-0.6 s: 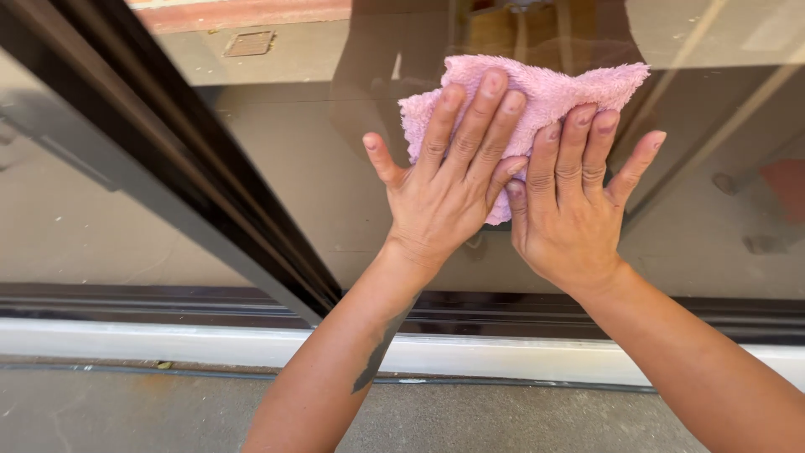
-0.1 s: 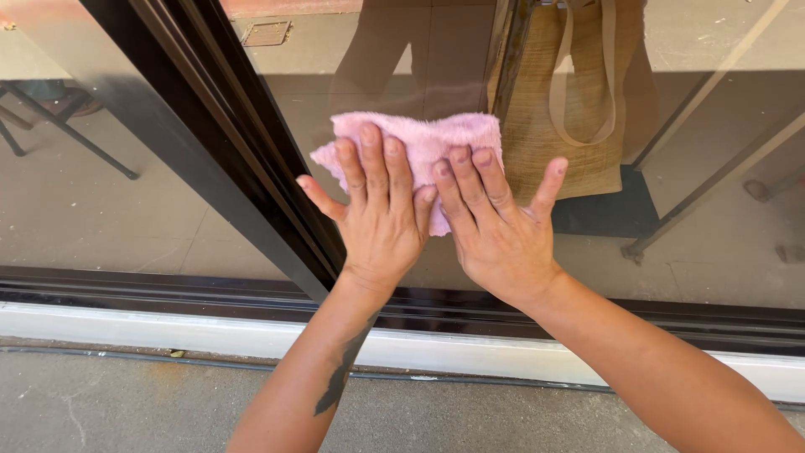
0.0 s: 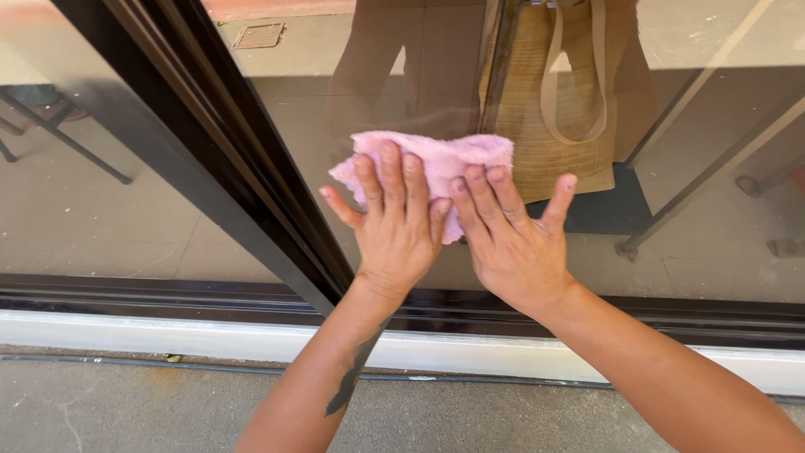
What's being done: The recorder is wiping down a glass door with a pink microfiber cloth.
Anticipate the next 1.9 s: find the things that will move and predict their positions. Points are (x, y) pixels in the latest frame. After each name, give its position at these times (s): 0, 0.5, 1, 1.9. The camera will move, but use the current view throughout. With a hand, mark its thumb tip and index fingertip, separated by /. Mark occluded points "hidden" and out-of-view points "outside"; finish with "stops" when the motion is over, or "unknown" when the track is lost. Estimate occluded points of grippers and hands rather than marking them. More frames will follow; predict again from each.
pink microfiber cloth: (431, 172) (432, 139) (452, 203) (442, 197)
left hand: (449, 195)/(410, 153) (445, 157)/(404, 113) (463, 219)/(431, 182) (454, 215)/(427, 176)
right hand: (466, 212)/(457, 173) (449, 186)/(450, 144) (489, 238)/(473, 201) (461, 238)/(461, 198)

